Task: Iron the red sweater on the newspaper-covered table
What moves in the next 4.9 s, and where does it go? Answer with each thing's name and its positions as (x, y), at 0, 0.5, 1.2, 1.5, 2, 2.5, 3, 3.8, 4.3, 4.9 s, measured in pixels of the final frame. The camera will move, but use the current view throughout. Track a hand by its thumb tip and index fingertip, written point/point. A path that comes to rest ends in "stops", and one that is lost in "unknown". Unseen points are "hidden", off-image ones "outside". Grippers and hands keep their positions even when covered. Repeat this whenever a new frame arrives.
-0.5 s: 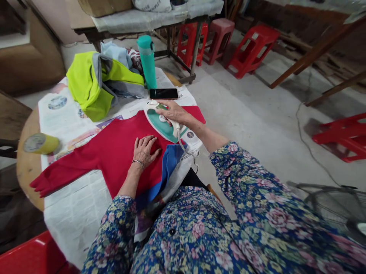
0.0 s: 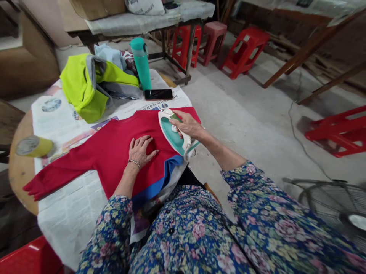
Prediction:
left hand: (156, 150)/(153, 139) (157, 149)/(153, 139) (154, 148)/(153, 139) (152, 127)/(151, 119) (152, 112)/(152, 110) (148, 117)/(147, 107) (122, 154)/(127, 159) (142, 154)/(139, 154) (128, 143)/(120, 146) (134, 125)/(123, 126)
right hand: (166, 120)/(166, 112) (175, 118)/(175, 114) (177, 143)/(173, 130) (179, 151)/(175, 137) (175, 146)/(170, 133) (185, 166)/(173, 153) (147, 158)/(144, 144) (148, 146)/(144, 134) (154, 161)/(144, 139) (151, 154)/(146, 141)

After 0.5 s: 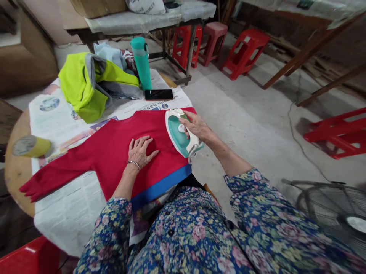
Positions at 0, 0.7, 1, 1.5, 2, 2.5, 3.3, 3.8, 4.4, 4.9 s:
left hand: (156, 150)/(152, 139) (154, 148)/(152, 139) (151, 127)/(150, 119) (151, 112)/(152, 109) (148, 117)/(147, 107) (121, 154)/(126, 159) (142, 155)/(138, 155) (127, 143)/(119, 147) (134, 126)/(122, 126) (130, 128)/(124, 127)
right hand: (175, 119)/(175, 114) (177, 144)/(173, 131) (179, 152)/(175, 138) (175, 147)/(169, 133) (185, 168)/(173, 154) (146, 159)/(143, 145) (147, 146)/(143, 134) (154, 162)/(143, 139) (151, 154)/(145, 141) (151, 154)/(145, 141)

